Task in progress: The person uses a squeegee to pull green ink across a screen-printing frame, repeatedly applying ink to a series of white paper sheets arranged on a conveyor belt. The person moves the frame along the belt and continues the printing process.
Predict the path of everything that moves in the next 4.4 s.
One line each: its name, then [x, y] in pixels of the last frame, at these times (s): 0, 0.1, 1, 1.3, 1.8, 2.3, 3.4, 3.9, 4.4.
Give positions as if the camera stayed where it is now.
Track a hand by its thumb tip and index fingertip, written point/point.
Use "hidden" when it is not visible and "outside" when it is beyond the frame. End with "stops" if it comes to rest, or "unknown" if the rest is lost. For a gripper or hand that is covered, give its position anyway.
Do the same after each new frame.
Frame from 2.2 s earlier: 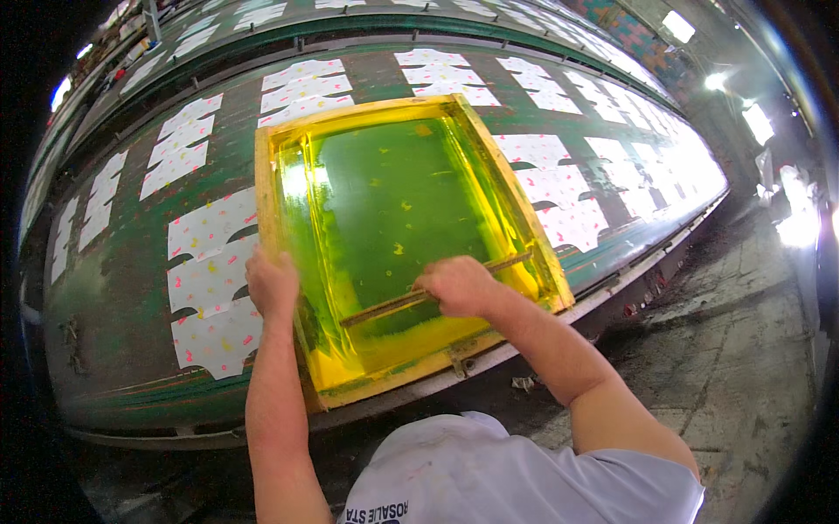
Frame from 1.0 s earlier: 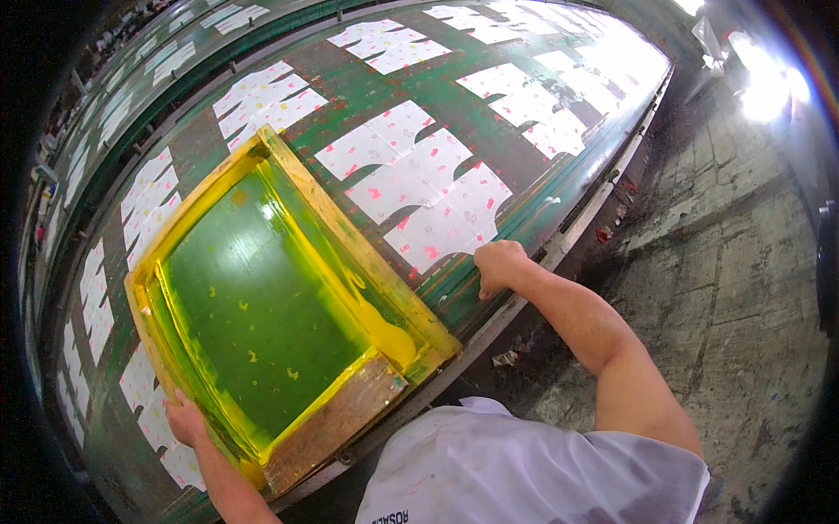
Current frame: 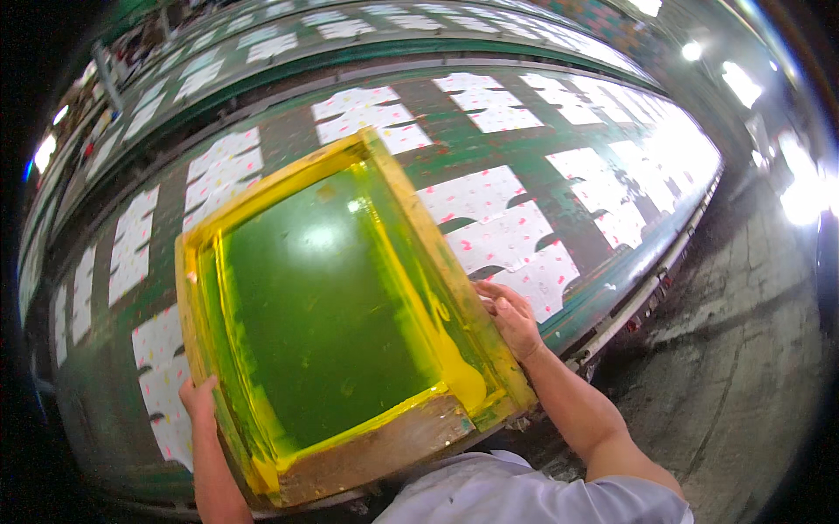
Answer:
wooden screen-printing frame with green mesh: [334, 321] [349, 307] [499, 235] [509, 233] [483, 257] [497, 257] [488, 255] [483, 251] [494, 253]
wooden squeegee: [378, 449] [387, 441] [555, 346] [562, 340] [552, 351] [563, 330] [459, 158] [453, 149] [518, 252]
left hand: [212, 377]/[208, 373] [214, 373]/[209, 369] [367, 309]/[355, 305] [380, 303]/[367, 300] [389, 306]/[369, 308] [395, 300]/[379, 291] [385, 300]/[379, 309] [383, 300]/[380, 314] [391, 286]/[370, 288]
right hand: [498, 298]/[479, 284] [506, 290]/[486, 274] [609, 235]/[591, 225] [613, 234]/[596, 223] [592, 344]/[572, 331] [580, 330]/[562, 324] [462, 166]/[445, 160] [459, 154]/[439, 148] [525, 253]/[507, 250]

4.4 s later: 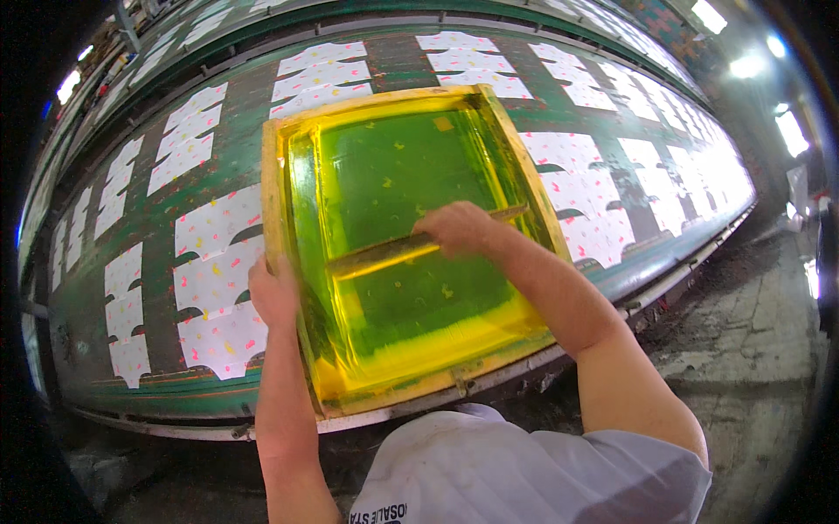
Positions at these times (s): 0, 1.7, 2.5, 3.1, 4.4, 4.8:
wooden screen-printing frame with green mesh: [409, 236] [426, 230] [503, 197] [572, 192] [570, 209] [570, 208]
wooden squeegee: [430, 241] [450, 363] [526, 322] [606, 297] [621, 284] [615, 270]
left hand: [281, 255]/[268, 253] [275, 272]/[260, 277] [345, 240]/[331, 237] [471, 222]/[458, 220] [491, 214]/[471, 213] [495, 208]/[473, 212]
right hand: [441, 243]/[422, 236] [551, 281]/[555, 247] [611, 247]/[605, 227] [647, 244]/[644, 228] [633, 288]/[618, 278] [621, 277]/[611, 264]

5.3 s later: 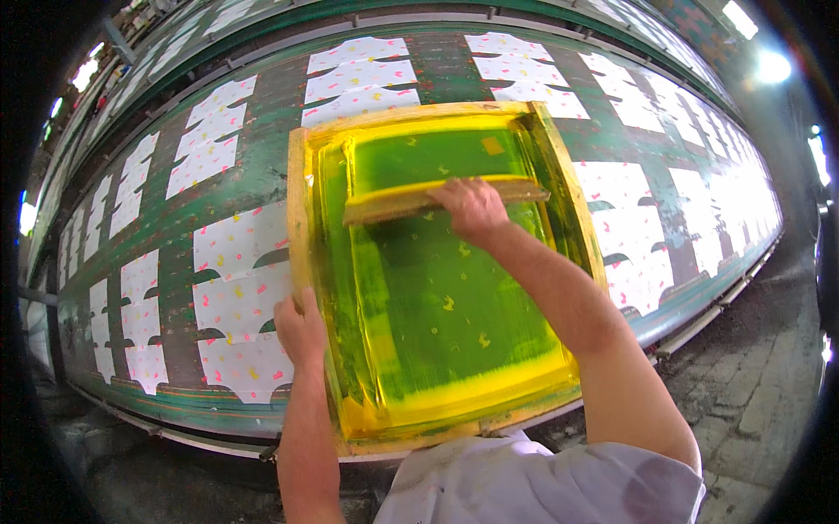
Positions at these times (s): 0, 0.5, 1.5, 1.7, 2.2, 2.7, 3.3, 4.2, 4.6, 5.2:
wooden screen-printing frame with green mesh: [439, 269] [441, 264] [454, 277] [452, 276] [444, 259] [466, 270] [475, 267] [615, 230] [627, 230] [600, 241]
wooden squeegee: [448, 198] [440, 128] [487, 371] [487, 395] [490, 405] [478, 402] [489, 407] [640, 342] [651, 338] [658, 336]
left hand: [307, 290]/[302, 298] [301, 296]/[299, 306] [317, 284]/[292, 275] [317, 283]/[292, 274] [306, 282]/[283, 293] [303, 289]/[283, 296] [301, 297]/[290, 295] [497, 266]/[483, 264] [521, 263]/[508, 261] [524, 261]/[505, 261]
right hand: [453, 207]/[432, 193] [449, 130]/[427, 120] [496, 376]/[472, 362] [492, 400]/[473, 386] [528, 394]/[527, 371] [586, 333]/[603, 296] [604, 335]/[611, 307] [683, 290]/[686, 270] [690, 291]/[692, 271] [667, 345]/[658, 331]

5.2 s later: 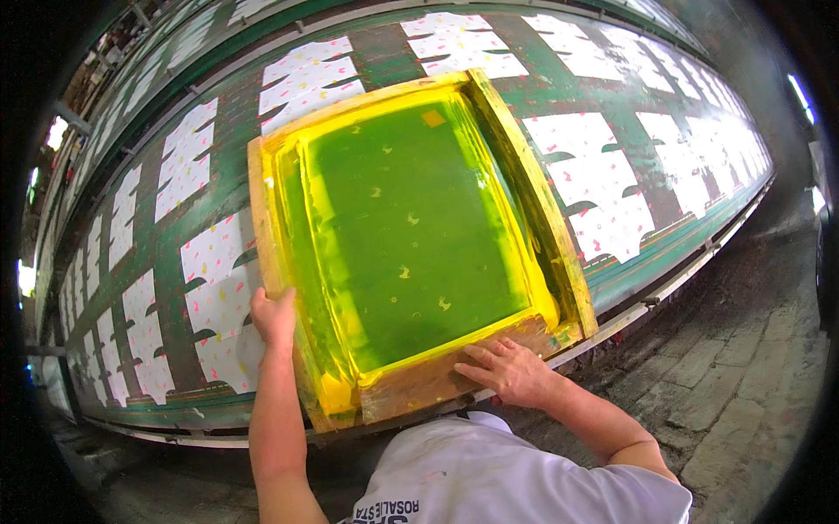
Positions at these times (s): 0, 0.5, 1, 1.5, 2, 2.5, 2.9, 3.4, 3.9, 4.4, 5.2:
wooden screen-printing frame with green mesh: [413, 242] [410, 256] [409, 257] [400, 251] [400, 238] [401, 244] [408, 247] [411, 245] [407, 233] [414, 240] [465, 208]
wooden squeegee: [456, 371] [452, 367] [441, 343] [406, 189] [382, 109] [391, 147] [427, 261] [455, 358] [459, 365] [454, 370] [510, 344]
left hand: [289, 290]/[276, 291] [293, 273]/[281, 280] [290, 267]/[281, 280] [285, 273]/[279, 290] [283, 284]/[279, 301] [282, 282]/[277, 297] [285, 276]/[265, 274] [292, 277]/[264, 266] [283, 284]/[269, 292] [286, 290]/[270, 295] [297, 267]/[285, 267]
right hand: [484, 382]/[459, 364] [472, 372]/[449, 357] [456, 349]/[432, 336] [411, 194]/[387, 185] [390, 113]/[369, 106] [392, 145]/[372, 143] [432, 261]/[407, 255] [456, 374]/[437, 356] [524, 314]/[526, 289] [558, 269]/[564, 233] [605, 246]/[600, 219]

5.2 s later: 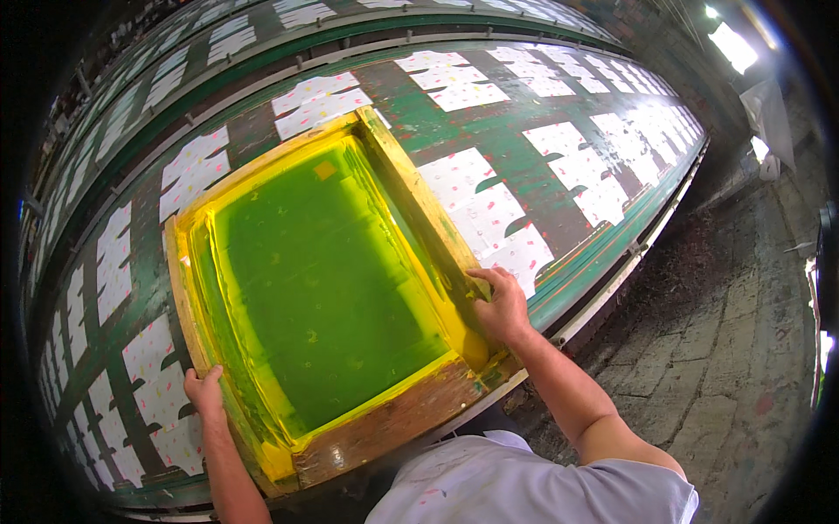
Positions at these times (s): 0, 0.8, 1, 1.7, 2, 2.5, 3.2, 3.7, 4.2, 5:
wooden screen-printing frame with green mesh: [328, 295] [457, 236] [466, 230] [464, 239] [463, 234] [459, 229] [450, 228] [451, 230] [465, 237] [463, 239]
wooden squeegee: [387, 422] [528, 336] [535, 330] [529, 322] [532, 317] [511, 294] [412, 137] [415, 142] [487, 244] [530, 323]
left hand: [210, 364]/[201, 365] [344, 312]/[328, 314] [357, 306]/[340, 307] [368, 293]/[346, 300] [374, 286]/[350, 288] [371, 280]/[347, 289] [365, 292]/[348, 301] [358, 294]/[353, 307] [354, 286]/[333, 290] [364, 298]/[340, 313]
right hand: [483, 300]/[472, 274] [575, 241]/[571, 219] [578, 240]/[574, 217] [553, 322]/[530, 315] [553, 313]/[530, 311] [526, 300]/[503, 293] [425, 136]/[404, 134] [428, 142]/[410, 139] [496, 242]/[478, 241] [542, 350]/[530, 329]

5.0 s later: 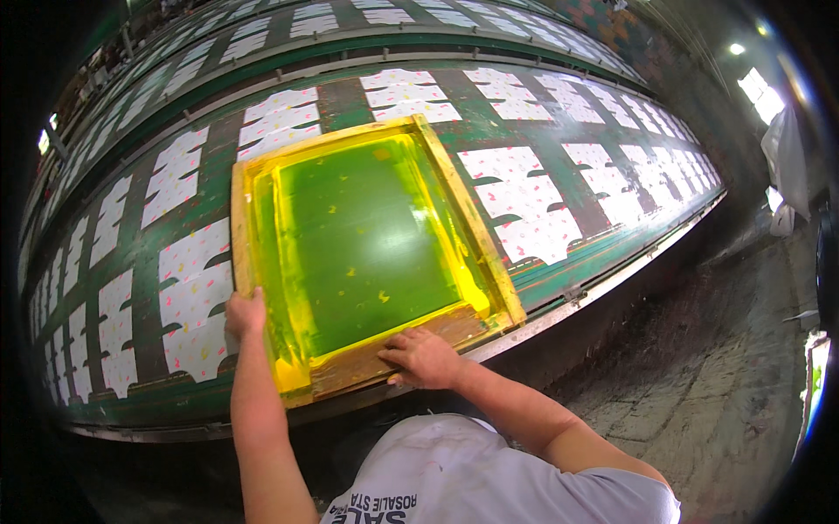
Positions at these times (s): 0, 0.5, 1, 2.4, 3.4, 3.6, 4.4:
wooden screen-printing frame with green mesh: [367, 255] [367, 249] [359, 251] [518, 209] [519, 213] [519, 214] [506, 209]
wooden squeegee: [400, 351] [397, 355] [400, 360] [562, 295] [566, 279] [565, 282] [502, 156]
left hand: [258, 290]/[241, 299] [252, 300]/[237, 306] [257, 307]/[242, 308] [423, 254]/[410, 250] [440, 236]/[424, 234] [441, 236]/[423, 235] [432, 236]/[421, 241]
right hand: [394, 381]/[386, 355] [487, 282]/[496, 248] [495, 280]/[497, 251] [601, 241]/[602, 221] [575, 283]/[560, 274] [574, 287]/[558, 277] [500, 166]/[484, 158]

